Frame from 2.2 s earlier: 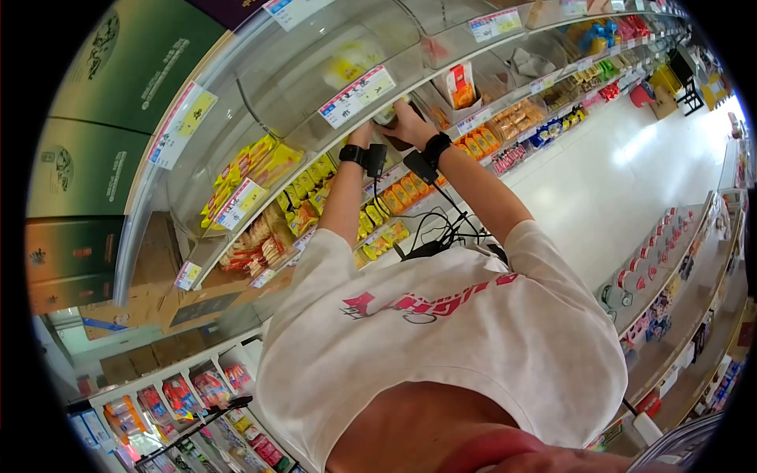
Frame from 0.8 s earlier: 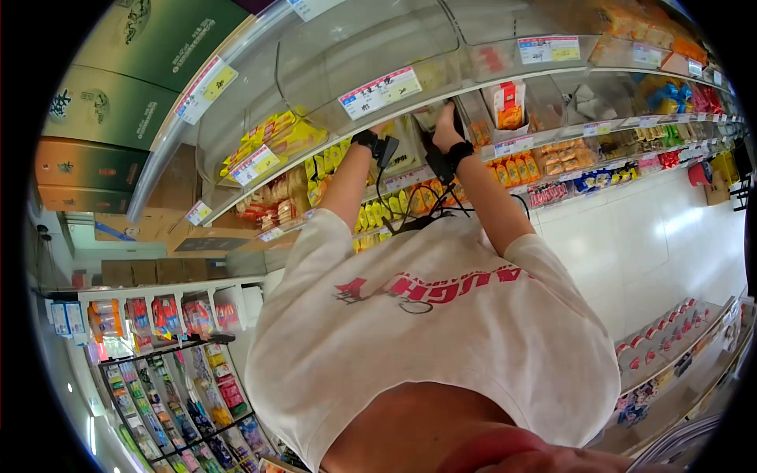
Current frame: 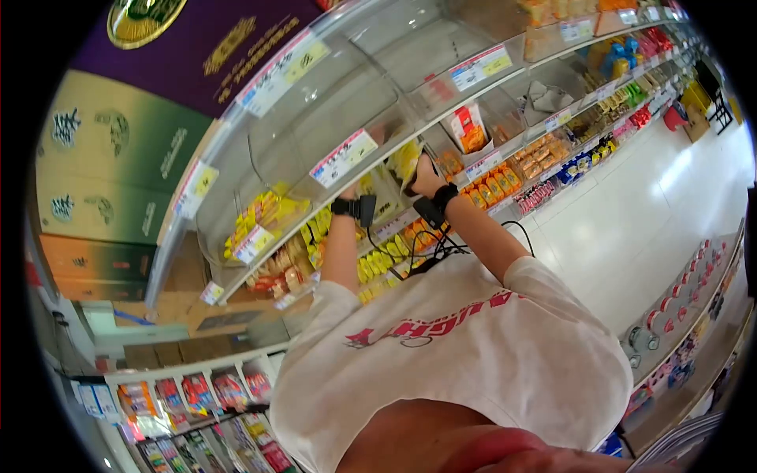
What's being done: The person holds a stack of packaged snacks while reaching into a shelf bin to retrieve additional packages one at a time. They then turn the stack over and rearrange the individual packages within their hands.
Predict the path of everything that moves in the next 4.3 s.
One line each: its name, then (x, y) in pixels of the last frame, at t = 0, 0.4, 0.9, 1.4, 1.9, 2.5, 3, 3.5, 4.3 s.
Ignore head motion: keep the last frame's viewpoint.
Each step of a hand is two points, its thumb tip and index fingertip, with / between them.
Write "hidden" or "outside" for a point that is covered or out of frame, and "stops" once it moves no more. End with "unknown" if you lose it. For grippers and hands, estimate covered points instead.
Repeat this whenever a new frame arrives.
bunch of white and yellow snack pouches: (405, 161) (404, 160) (402, 159) (396, 145) stops
left hand: (366, 159)/(346, 146) (408, 180)/(402, 145) (389, 149)/(384, 139) (376, 145)/(364, 136) (358, 149)/(347, 143) (365, 143)/(356, 140) (372, 145)/(365, 141) (393, 143)/(389, 144) (399, 146)/(379, 133)
right hand: (407, 157)/(406, 154) (414, 155)/(401, 156) (420, 155)/(402, 164) (402, 183)/(402, 165) (401, 172)/(400, 167) (409, 162)/(406, 165) (411, 154)/(406, 155) (412, 148)/(407, 156) (412, 145)/(409, 157)

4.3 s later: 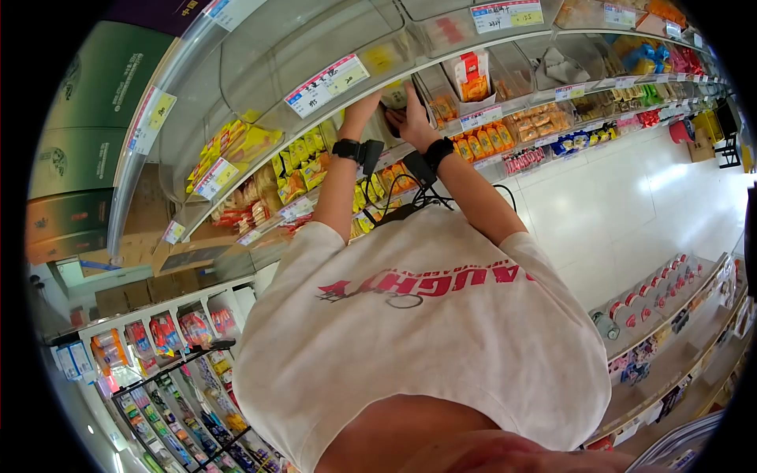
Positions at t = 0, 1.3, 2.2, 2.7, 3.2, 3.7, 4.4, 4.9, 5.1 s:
stack of white and yellow snack pouches: hidden hidden (364, 116) (364, 116) (364, 116) (364, 116) (365, 124) (339, 170) (345, 173)
left hand: (392, 81)/(372, 64) (363, 125)/(360, 117) (381, 131)/(348, 122) (380, 133)/(349, 118) (374, 125)/(355, 117) (356, 161)/(352, 150) (338, 175)/(343, 168) (332, 176)/(342, 157) (348, 176)/(351, 157)
right hand: (407, 83)/(400, 94) (402, 85)/(396, 85) (383, 85)/(385, 71) (399, 89)/(402, 78) (398, 120)/(395, 114) (355, 141)/(364, 117) (375, 127)/(380, 119) (370, 185)/(366, 175) (372, 190)/(370, 184)

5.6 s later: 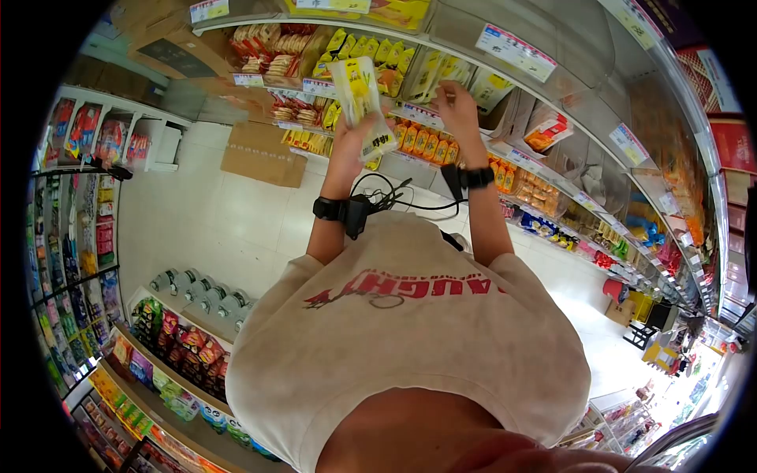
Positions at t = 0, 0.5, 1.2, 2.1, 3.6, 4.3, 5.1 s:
stack of white and yellow snack pouches: (362, 106) (347, 94) (345, 83) (347, 87) (352, 84) (324, 87) (368, 87)
white and yellow snack pouch: (452, 76) (429, 74) (386, 78) hidden hidden hidden hidden
white and yellow snack pouch: hidden hidden hidden (439, 70) (360, 83) hidden hidden
white and yellow snack pouch: hidden hidden hidden hidden hidden (441, 72) (379, 91)
left hand: (375, 115)/(377, 102) (345, 89)/(357, 85) (349, 93)/(355, 82) (357, 92)/(360, 79) (352, 82)/(363, 73) (333, 94)/(333, 79) (377, 88)/(374, 79)
right hand: (436, 88)/(438, 87) (440, 91)/(443, 82) (403, 102)/(401, 99) (421, 89)/(432, 89) (386, 101)/(386, 95) (426, 87)/(446, 86) (392, 106)/(398, 103)

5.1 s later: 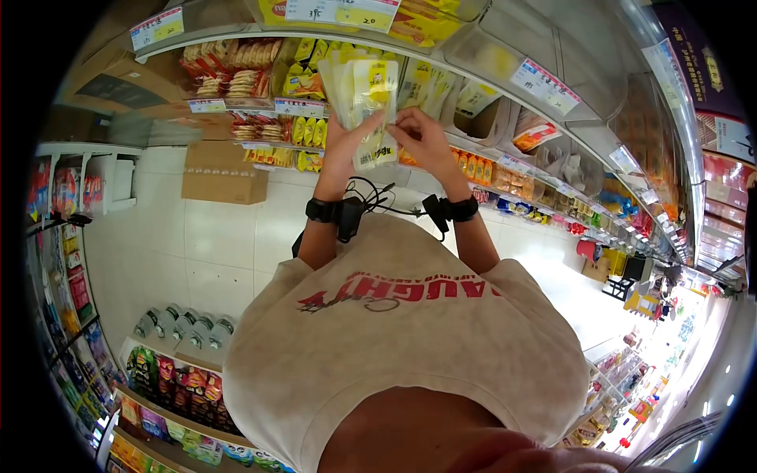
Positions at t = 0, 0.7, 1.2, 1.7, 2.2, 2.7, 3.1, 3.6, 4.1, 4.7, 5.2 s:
stack of white and yellow snack pouches: (361, 109) (328, 116) (363, 109) (334, 114) (325, 119) (335, 114) (347, 114) (361, 121) (348, 107) (345, 113) (357, 110)
white and yellow snack pouch: hidden hidden hidden hidden (430, 77) (433, 80) (438, 119) (428, 137) hidden hidden hidden
white and yellow snack pouch: hidden hidden hidden hidden hidden hidden hidden hidden hidden (428, 78) (440, 114)
left hand: (375, 113)/(365, 97) (328, 120)/(341, 97) (368, 103)/(366, 93) (348, 115)/(335, 102) (336, 118)/(327, 106) (347, 114)/(338, 102) (362, 115)/(355, 101) (375, 125)/(369, 111) (362, 110)/(357, 96) (354, 111)/(344, 96) (367, 108)/(357, 94)
right hand: (390, 130)/(395, 124) (418, 92)/(432, 83) (393, 127)/(393, 115) (413, 92)/(434, 81) (403, 92)/(428, 74) (418, 85)/(425, 75) (438, 124)/(434, 136) (427, 132)/(413, 154) (369, 119)/(379, 100) (406, 94)/(425, 85) (437, 109)/(433, 129)

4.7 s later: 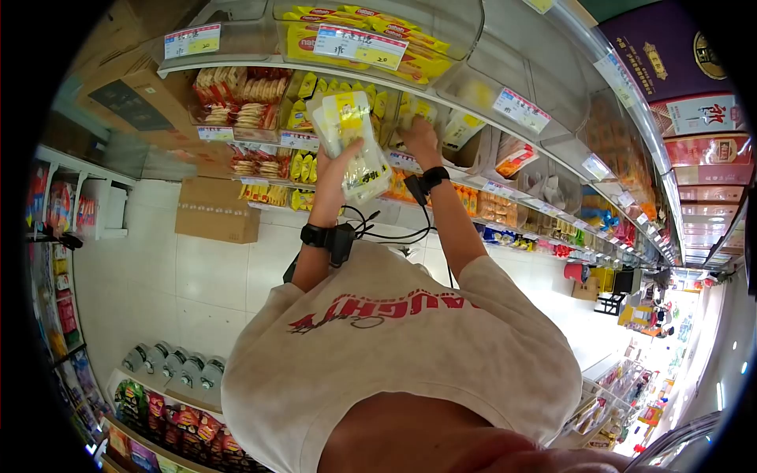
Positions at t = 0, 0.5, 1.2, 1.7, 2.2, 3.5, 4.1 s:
stack of white and yellow snack pouches: (350, 143) (360, 141) (366, 139) (337, 143) (337, 142) (338, 135) (347, 141)
white and yellow snack pouch: (418, 115) (433, 143) (386, 134) (347, 146) (351, 144) hidden hidden
left hand: (360, 141)/(348, 129) (369, 139)/(359, 127) (371, 131)/(366, 125) (340, 141)/(333, 132) (342, 139)/(333, 126) (345, 141)/(341, 129) (353, 138)/(343, 126)
right hand: (398, 130)/(414, 122) (430, 139)/(428, 156) (396, 146)/(398, 137) (409, 120)/(414, 108) (406, 131)/(413, 113) (356, 161)/(360, 132) (393, 146)/(413, 130)

